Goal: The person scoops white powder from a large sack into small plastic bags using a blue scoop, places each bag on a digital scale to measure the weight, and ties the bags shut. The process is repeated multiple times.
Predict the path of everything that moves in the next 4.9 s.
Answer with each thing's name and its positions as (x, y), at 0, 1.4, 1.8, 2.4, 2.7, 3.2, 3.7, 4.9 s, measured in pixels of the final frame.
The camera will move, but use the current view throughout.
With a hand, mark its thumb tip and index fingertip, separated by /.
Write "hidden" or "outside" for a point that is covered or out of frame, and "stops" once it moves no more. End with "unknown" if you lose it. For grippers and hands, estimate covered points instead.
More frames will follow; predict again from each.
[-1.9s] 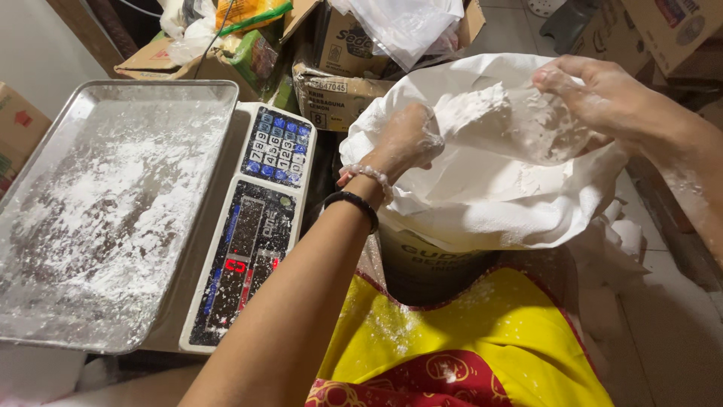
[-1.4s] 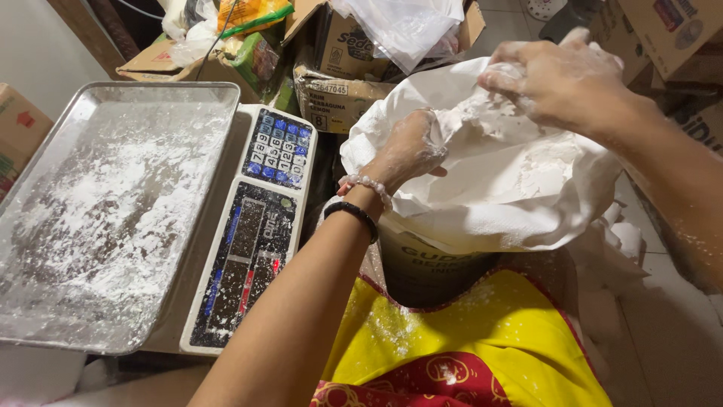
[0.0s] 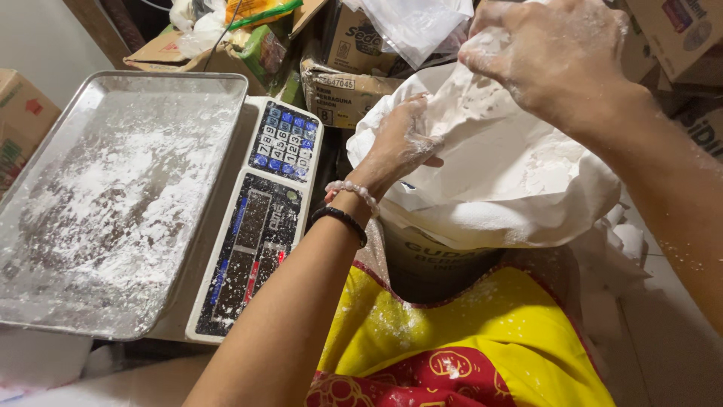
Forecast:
clear plastic scoop: (480, 93) (482, 85) (511, 70) (468, 182) (495, 165) (538, 101) (478, 97) (498, 67)
left hand: (439, 140)/(434, 108) (438, 146)/(422, 105) (425, 147)/(420, 118) (418, 147)/(410, 128) (417, 144)/(409, 122) (421, 147)/(411, 121) (424, 147)/(417, 126) (434, 145)/(425, 137)
right hand: (472, 71)/(485, 39) (468, 56)/(488, 24) (492, 81)/(531, 39) (462, 181)/(465, 165) (500, 143)/(497, 136) (566, 80)/(538, 62) (462, 66)/(483, 31) (505, 43)/(553, 58)

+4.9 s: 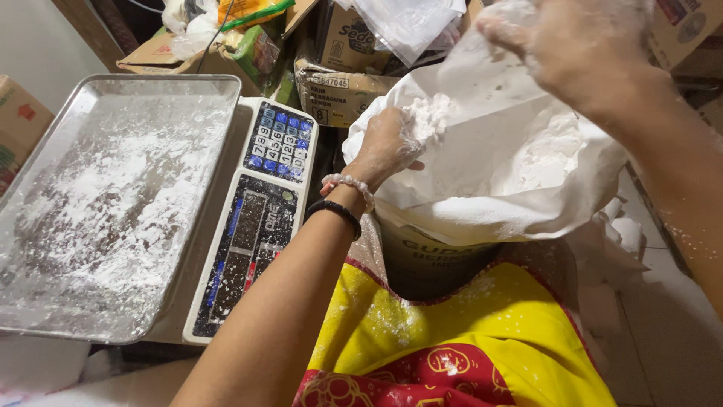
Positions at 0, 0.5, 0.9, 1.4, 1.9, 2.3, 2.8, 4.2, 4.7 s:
small clear plastic bag: (427, 124) (428, 128) (429, 133) (427, 130) (435, 126) (450, 126) (449, 137) (441, 155) (424, 127)
clear plastic scoop: (486, 62) (471, 174) stops
left hand: (427, 142)/(418, 133) (423, 140)/(416, 138) (421, 146)/(401, 109) (421, 145)/(389, 109) (428, 133)/(404, 113) (414, 107)/(422, 128) (446, 103)/(444, 115) (421, 119)/(436, 120) (412, 55)/(403, 73)
right hand: (493, 38)/(541, 52) (456, 126)/(444, 148) (448, 129)/(438, 150) (444, 139)/(432, 149) (468, 101)/(461, 109) (471, 74)/(451, 82) (469, 77)/(462, 90) (469, 135)/(453, 118) (470, 90)/(444, 72)

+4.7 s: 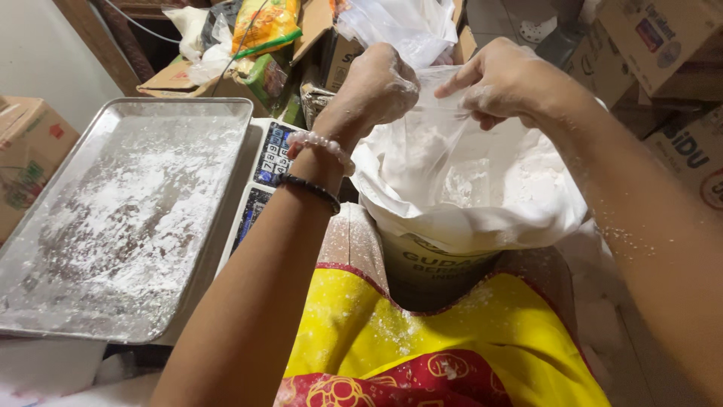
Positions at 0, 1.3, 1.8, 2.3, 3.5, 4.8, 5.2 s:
small clear plastic bag: (423, 141) (391, 62) (231, 81) (94, 111) (85, 152) (58, 140) (58, 140)
left hand: (411, 77)/(403, 93) outside outside outside outside (350, 120)/(348, 102) (405, 176)/(411, 166)
right hand: (463, 108)/(440, 92) outside outside outside outside (352, 110)/(355, 106) (422, 166)/(419, 166)

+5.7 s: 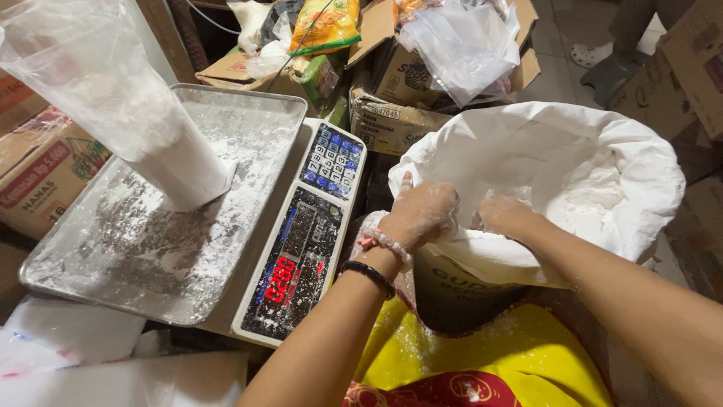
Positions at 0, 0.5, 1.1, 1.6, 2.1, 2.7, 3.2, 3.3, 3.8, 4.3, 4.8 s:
blue plastic spoon scoop: hidden (491, 206) (490, 182) (487, 173) (499, 189) (489, 171) (496, 182) (496, 176) (499, 102) (273, 93) outside
left hand: (450, 221)/(449, 220) (443, 217)/(442, 218) (445, 198)/(452, 195) (464, 177)/(465, 177) (475, 192)/(472, 187) (483, 178)/(486, 175) (481, 187)/(485, 188) (491, 183)/(494, 185) (398, 130)/(403, 116) (206, 145)/(211, 129) (51, 190)/(73, 163)
right hand: (482, 221)/(476, 224) (497, 212)/(498, 205) (511, 178)/(510, 172) (520, 183)/(530, 159) (493, 185)/(497, 200) (497, 179)/(503, 161) (514, 168)/(520, 163) (514, 186)/(514, 200) (558, 98)/(553, 118) (322, 35)/(367, 46) outside

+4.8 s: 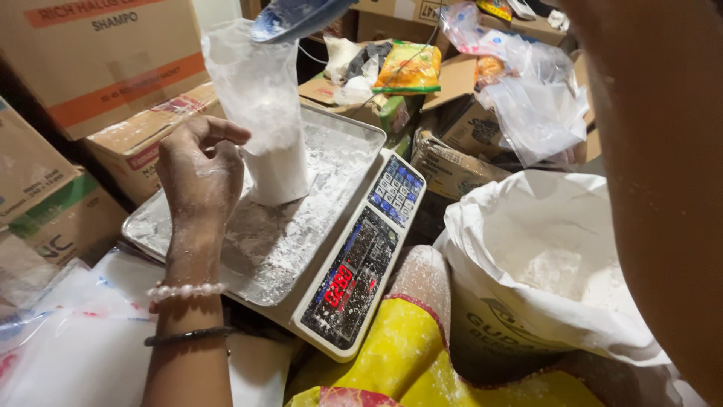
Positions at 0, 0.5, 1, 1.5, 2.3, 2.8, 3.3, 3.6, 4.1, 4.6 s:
blue plastic spoon scoop: (307, 14) (271, 68) (268, 101) (276, 89) (278, 73) (287, 50) (289, 39) (303, 30) (341, 41) (416, 94)
left hand: (219, 151)/(239, 134) (235, 140)/(235, 120) (235, 151)/(236, 124) (234, 124)/(229, 97) (213, 107)/(213, 71) (215, 107)/(202, 58) (205, 91)/(189, 28) (187, 73)/(187, 11) (221, 47)/(229, 2) (300, 102)/(310, 41)
right hand: (378, 21)/(412, 30) (250, 40)/(276, 32) (283, 74)/(297, 63) (288, 35)/(302, 37) (304, 32)/(319, 34) (310, 14)/(338, 10) (336, 4)/(352, 20) (356, 4)/(371, 23) (410, 15)/(421, 35) (479, 75)/(480, 90)

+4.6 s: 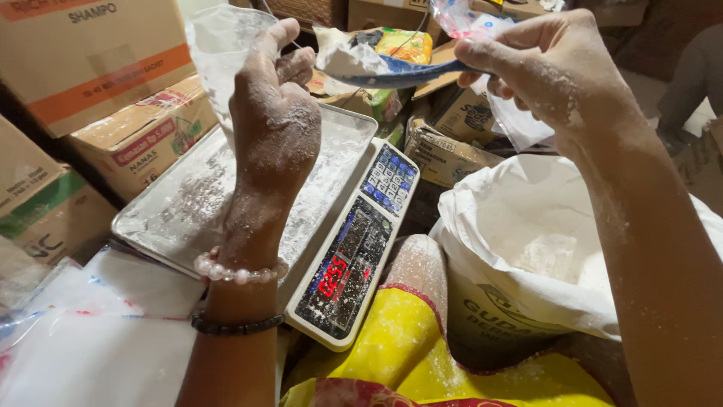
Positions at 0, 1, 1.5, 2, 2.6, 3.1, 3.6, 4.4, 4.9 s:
blue plastic spoon scoop: (401, 75) (544, 179) (597, 218) (572, 180) (414, 43) (238, 32) (240, 89) (246, 27) (251, 18)
left hand: (282, 89)/(289, 24) (484, 176)/(460, 129) (510, 217)/(497, 178) (475, 201)/(485, 158) (287, 115)/(313, 84) (141, 89)/(165, 84) (186, 101)/(205, 116) (125, 39)/(162, 39) (138, 37)/(172, 32)
right hand: (465, 52)/(468, 68) (603, 187)/(595, 204) (618, 232)/(635, 229) (604, 202)/(618, 200) (483, 59)/(485, 67) (270, 1)/(282, 1) (245, 55)/(251, 45) outside/(295, 0) unknown

